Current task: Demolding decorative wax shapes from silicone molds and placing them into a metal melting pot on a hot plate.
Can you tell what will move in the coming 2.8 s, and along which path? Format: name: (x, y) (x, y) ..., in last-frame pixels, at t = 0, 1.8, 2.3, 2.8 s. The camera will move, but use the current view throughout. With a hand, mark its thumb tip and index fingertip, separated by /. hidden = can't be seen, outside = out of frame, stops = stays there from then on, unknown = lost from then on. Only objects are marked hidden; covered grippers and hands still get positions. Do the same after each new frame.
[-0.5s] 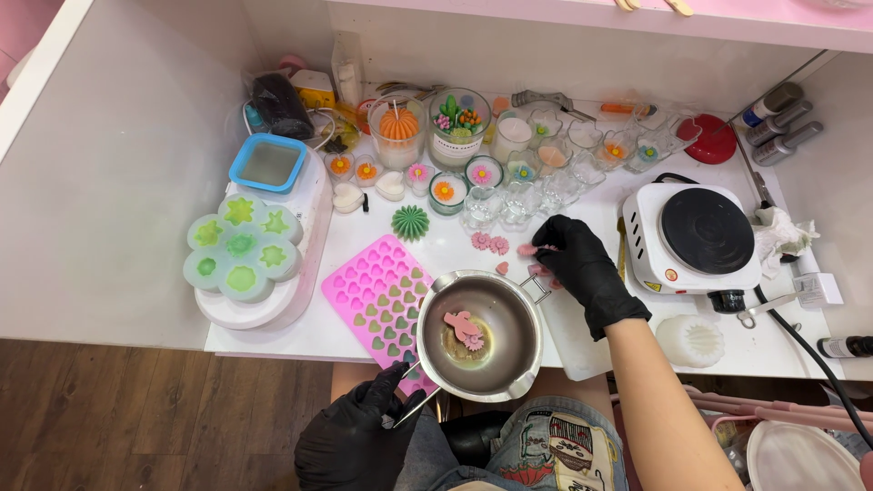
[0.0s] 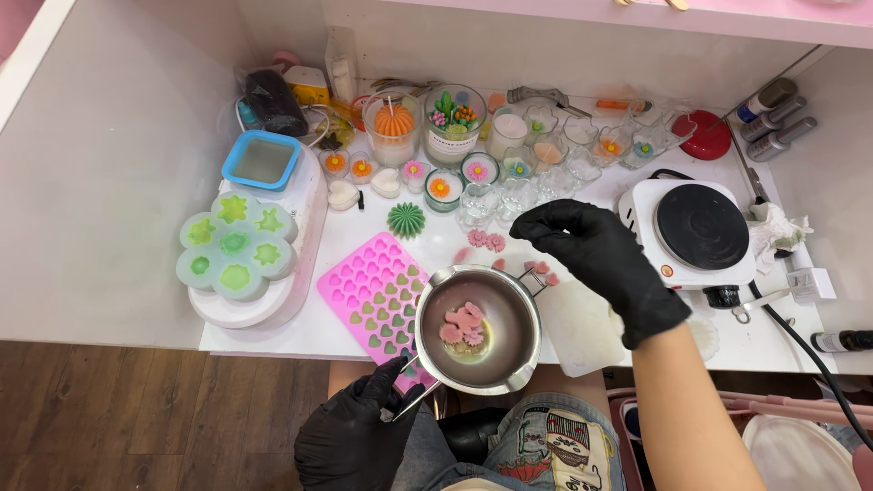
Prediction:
round pink wax flower: (461, 255) (428, 233) (433, 239) (466, 277)
bunch of pink wax flowers: (486, 240) (500, 292) hidden hidden
right hand: (530, 239)/(519, 226) (532, 276)/(529, 276) (434, 246)/(424, 227) (492, 252)/(476, 232)

